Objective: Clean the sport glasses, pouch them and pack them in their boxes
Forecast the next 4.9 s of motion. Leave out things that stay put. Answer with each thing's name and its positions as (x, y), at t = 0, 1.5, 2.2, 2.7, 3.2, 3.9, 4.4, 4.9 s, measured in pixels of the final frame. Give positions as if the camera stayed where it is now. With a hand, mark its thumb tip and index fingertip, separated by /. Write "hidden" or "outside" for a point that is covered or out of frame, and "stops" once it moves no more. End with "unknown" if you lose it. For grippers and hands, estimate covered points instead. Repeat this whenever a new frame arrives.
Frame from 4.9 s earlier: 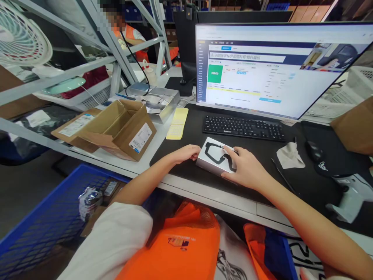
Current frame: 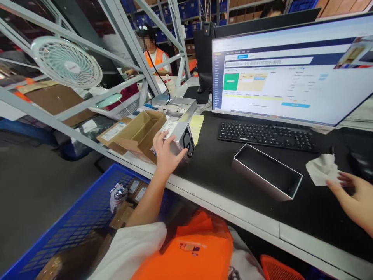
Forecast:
silver inner box tray: (267, 176) (262, 157) (263, 154) (268, 148) stops
black zippered glasses case: (268, 169) (232, 186) (255, 195) (255, 194) (259, 190) (259, 179) (252, 179) (242, 176)
left hand: (185, 148)/(174, 137) (251, 206)/(262, 182) (260, 205)/(276, 187) (259, 206)/(275, 188) (261, 201)/(273, 180) (266, 198)/(274, 166) (245, 187)/(251, 164) (227, 178)/(226, 179)
right hand: (317, 183)/(327, 161) (274, 178)/(287, 155) (285, 180)/(276, 171) (306, 176)/(295, 167) (274, 189)/(270, 187) (280, 188)/(270, 179) (271, 190)/(270, 168) (250, 191)/(249, 169)

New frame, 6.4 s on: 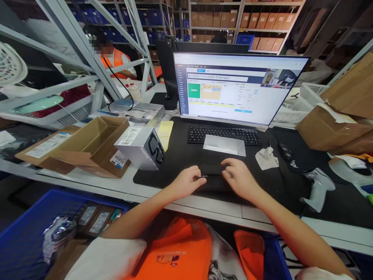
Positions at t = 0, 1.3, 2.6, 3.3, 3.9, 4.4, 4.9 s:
black zippered glasses case: (213, 178) (223, 168) (226, 171) (231, 175) (228, 171) (223, 171) (226, 169)
grey drawstring pouch: hidden (221, 179) (277, 151) (263, 169) (260, 167) stops
left hand: (205, 178)/(196, 183) (227, 191)/(224, 169) (223, 191)/(223, 167) (216, 182)/(223, 183) (215, 179)/(216, 183) (213, 177)/(223, 171) (217, 175)/(223, 165)
right hand: (225, 170)/(228, 178) (224, 180)/(223, 173) (283, 140)/(279, 136) (267, 150)/(265, 151) (227, 182)/(226, 187) (215, 190)/(221, 189) (224, 179)/(223, 175)

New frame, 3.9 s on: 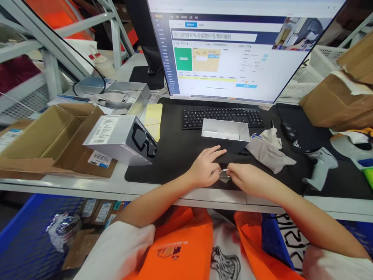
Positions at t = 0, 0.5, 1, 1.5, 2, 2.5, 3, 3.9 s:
black zippered glasses case: (232, 160) (227, 163) (230, 160) (231, 160) (233, 160) (232, 157) (237, 146) (233, 126)
grey drawstring pouch: (269, 154) (269, 154) (269, 154) (269, 154) (269, 154) (264, 150) (272, 150) (275, 130)
small grey packet: (224, 174) (220, 179) (224, 175) (226, 170) (227, 167) (229, 163) (235, 150) hidden
left hand: (218, 171)/(219, 174) (217, 173)/(226, 162) (221, 168)/(226, 155) (217, 165)/(225, 152) (219, 168)/(227, 156) (222, 166)/(220, 146) (224, 163)/(213, 159) (227, 139)/(229, 117)
right hand: (231, 173)/(230, 179) (217, 181)/(223, 179) (226, 169)/(224, 163) (226, 176)/(229, 167) (232, 171)/(229, 170) (270, 153)/(265, 153) (277, 151)/(275, 152) (299, 131)/(289, 130)

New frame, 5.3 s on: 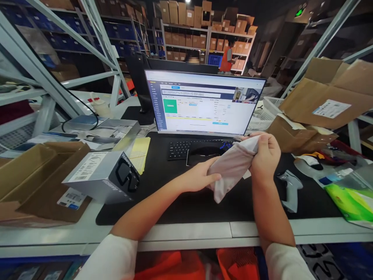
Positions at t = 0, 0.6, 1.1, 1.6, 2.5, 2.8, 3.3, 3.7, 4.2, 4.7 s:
grey drawstring pouch: (233, 166) (212, 138) (225, 152) (231, 158) hidden hidden (235, 159) stops
translucent white protective bag: hidden (283, 144) (277, 145) (269, 146) (221, 157) (215, 163) (230, 145) (213, 149) (222, 149) (227, 146)
clear sport glasses: hidden hidden hidden hidden (226, 152) (228, 156) (254, 144) (263, 145) (258, 145) (233, 159)
left hand: (224, 177)/(225, 158) (203, 132)/(204, 137) (215, 149)/(214, 148) (229, 158)/(223, 156) (215, 176)/(226, 158) (213, 178)/(219, 169) (210, 156)/(214, 143) (192, 145)/(200, 138) (216, 163)/(215, 158) (226, 166)/(226, 154)
right hand: (264, 133)/(253, 137) (330, 136)/(319, 142) (315, 133)/(305, 135) (305, 128)/(289, 138) (245, 151)/(242, 144) (234, 157)/(230, 153) (275, 140)/(275, 138) (292, 141)/(295, 136) (284, 139)/(285, 134) (248, 141)/(248, 139)

